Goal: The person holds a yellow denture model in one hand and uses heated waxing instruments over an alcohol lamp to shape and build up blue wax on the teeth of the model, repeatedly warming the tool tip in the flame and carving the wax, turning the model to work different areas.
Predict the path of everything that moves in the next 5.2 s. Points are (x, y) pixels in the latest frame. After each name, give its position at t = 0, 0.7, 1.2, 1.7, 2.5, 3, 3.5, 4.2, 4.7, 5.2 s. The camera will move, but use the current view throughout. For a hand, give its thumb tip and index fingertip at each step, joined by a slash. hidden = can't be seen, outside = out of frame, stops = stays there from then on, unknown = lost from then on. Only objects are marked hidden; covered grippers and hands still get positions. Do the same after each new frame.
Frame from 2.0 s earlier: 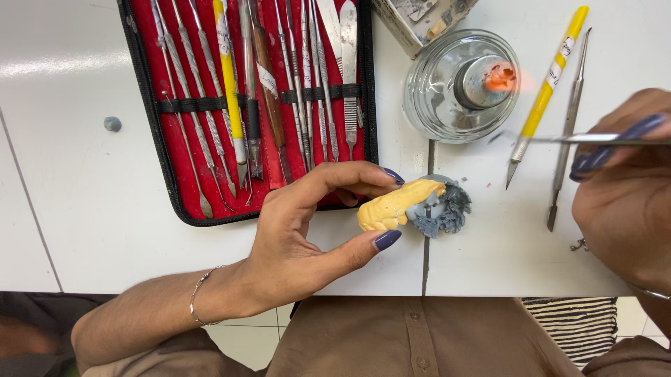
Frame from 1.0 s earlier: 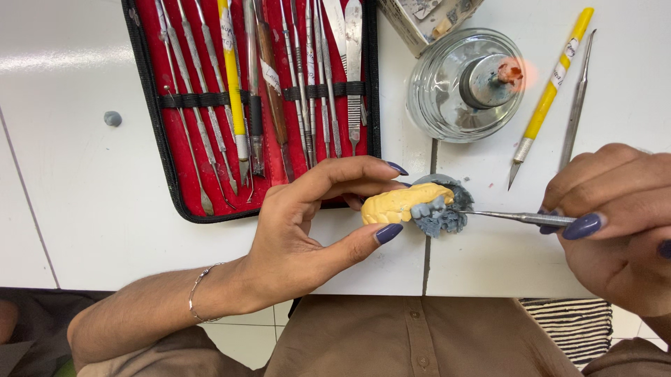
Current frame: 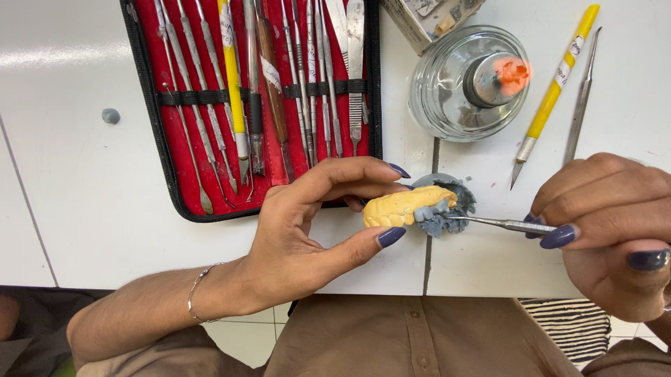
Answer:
yellow denture model: (409, 204) (409, 205) (408, 205) (399, 207) (394, 215) (405, 203) (408, 202) (404, 187) stops
metal waxing instrument with curved tip: (547, 230) (546, 225) (548, 227) (610, 157) (626, 115) (614, 100) (622, 104) (609, 141) (583, 126) (581, 123)
left hand: (383, 236)/(387, 173) (384, 238)/(385, 174) (383, 237)/(387, 174) (379, 220)/(388, 180) (375, 231)/(382, 199) (378, 233)/(385, 192) (380, 232)/(385, 182) (378, 219)/(383, 168) stops
right hand: (648, 248)/(561, 235) (642, 247)/(555, 234) (637, 246)/(561, 235) outside/(609, 193) outside/(611, 174) outside/(607, 163) outside/(609, 167) outside/(609, 171) (549, 112)/(526, 146) (538, 115)/(521, 149)

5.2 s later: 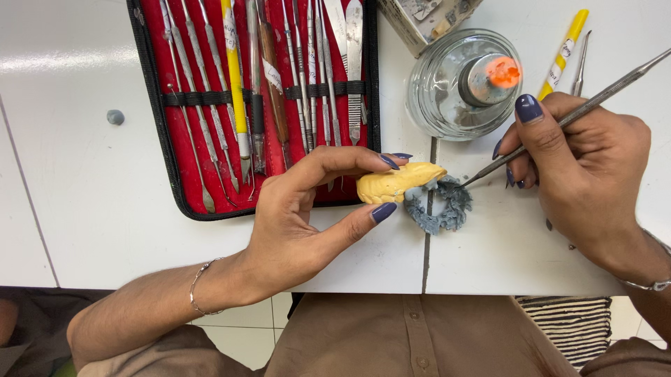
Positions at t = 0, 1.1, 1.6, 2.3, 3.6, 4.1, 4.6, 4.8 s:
metal waxing instrument with curved tip: (568, 119) (560, 189) (538, 202) (538, 200) (585, 161) (570, 196) (567, 166) (567, 159)
right hand: (528, 113)/(513, 146) (650, 193)/(590, 181) (599, 212)/(552, 196) (610, 213)/(561, 192) (654, 149)/(605, 164) (517, 183)/(519, 188) (520, 152)/(517, 166) (519, 147)/(515, 161)

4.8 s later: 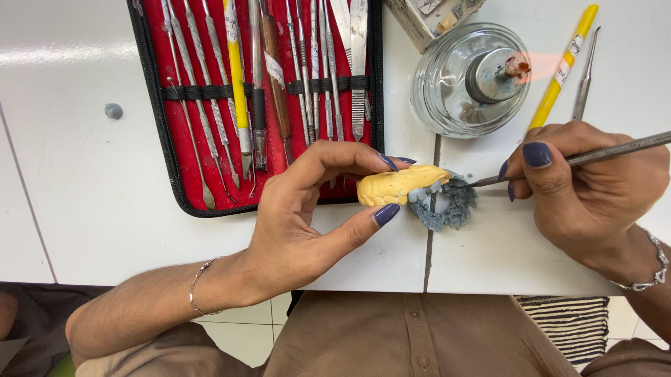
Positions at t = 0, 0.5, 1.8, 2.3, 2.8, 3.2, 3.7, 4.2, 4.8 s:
metal waxing instrument with curved tip: (577, 160) (619, 97) (543, 211) (545, 211) (621, 94) (604, 139) (580, 158) (580, 144) (620, 96)
right hand: (527, 147)/(522, 161) (645, 144)/(599, 156) (608, 235)/(558, 210) (625, 238)/(572, 214) (655, 158)/(603, 161) (646, 138)/(608, 156) (545, 135)/(533, 158) (531, 130)/(522, 152) (652, 149)/(594, 162)

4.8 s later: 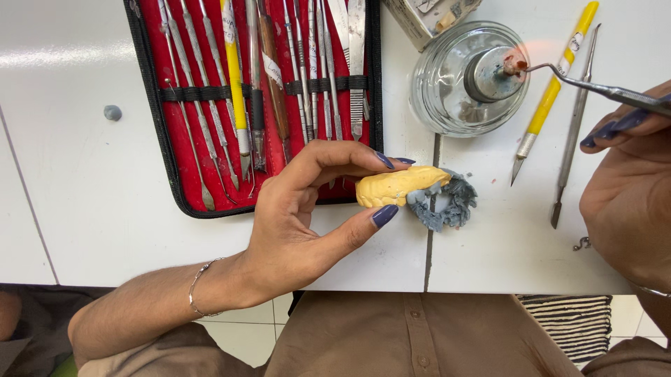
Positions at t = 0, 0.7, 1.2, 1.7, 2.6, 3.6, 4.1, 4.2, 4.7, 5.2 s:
yellow denture model: (402, 185) (403, 183) (403, 183) (402, 184) (403, 183) (403, 183) (403, 184) (403, 184) (402, 188) (395, 201)
metal waxing instrument with curved tip: (619, 94) (545, 217) (546, 215) (545, 216) (551, 220) (549, 216) (550, 218) (550, 218) (599, 187) (606, 178)
right hand: (650, 147)/(593, 161) (624, 253)/(563, 217) (616, 249)/(564, 215) (609, 248)/(561, 215) (630, 253)/(560, 221) (629, 254)/(559, 220) (631, 257)/(563, 219) (625, 254)/(562, 220) outside/(621, 202) outside/(626, 191)

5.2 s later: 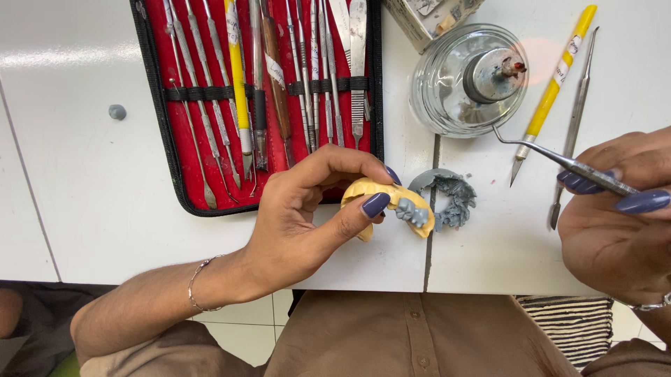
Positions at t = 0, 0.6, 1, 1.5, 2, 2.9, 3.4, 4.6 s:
yellow denture model: (392, 199) (369, 226) (363, 235) (393, 186) (398, 180) (400, 175) (391, 164) (399, 186)
metal waxing instrument with curved tip: (600, 178) (588, 171) (569, 163) (600, 93) (602, 100) (581, 138) (573, 122) (576, 176)
left hand: (374, 206)/(381, 173) (367, 224)/(395, 192) (366, 228)/(387, 220) (354, 178)/(410, 135) (365, 173)/(411, 125) (366, 174)/(409, 127) (347, 150)/(398, 124) (347, 205)/(412, 133)
right hand: (663, 230)/(619, 191) (643, 205)/(600, 182) (617, 193)/(575, 181) (647, 171)/(590, 162) (651, 160)/(592, 162) (585, 113)/(552, 153) (539, 99)/(523, 138) (670, 170)/(605, 174)

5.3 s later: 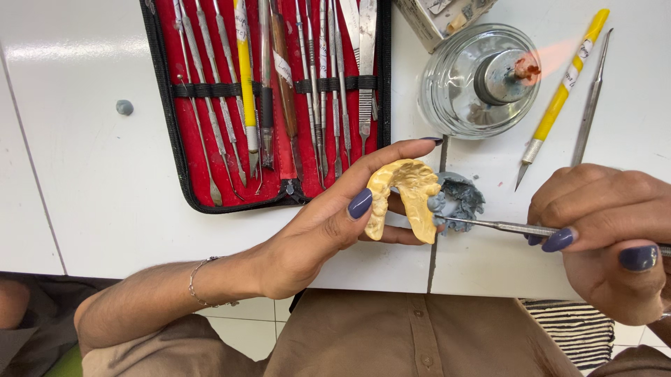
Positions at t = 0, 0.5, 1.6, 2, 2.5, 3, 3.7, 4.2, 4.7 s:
metal waxing instrument with curved tip: (550, 231) (551, 232) (550, 233) (634, 91) (617, 109) (585, 178) (584, 127) (610, 136) (629, 93)
left hand: (357, 207)/(420, 143) (355, 210)/(419, 144) (349, 211)/(417, 145) (361, 213)/(423, 147) (357, 214)/(418, 145) (359, 203)/(413, 134) (362, 204)/(414, 139) (366, 200)/(411, 139) (371, 213)/(404, 149)
right hand: (635, 249)/(572, 236) (640, 251)/(572, 237) (633, 250)/(568, 237) (666, 188)/(603, 181) (668, 159)/(600, 168) (647, 152)/(590, 174) (547, 115)/(526, 152) (670, 137)/(612, 157) (670, 156)/(617, 161)

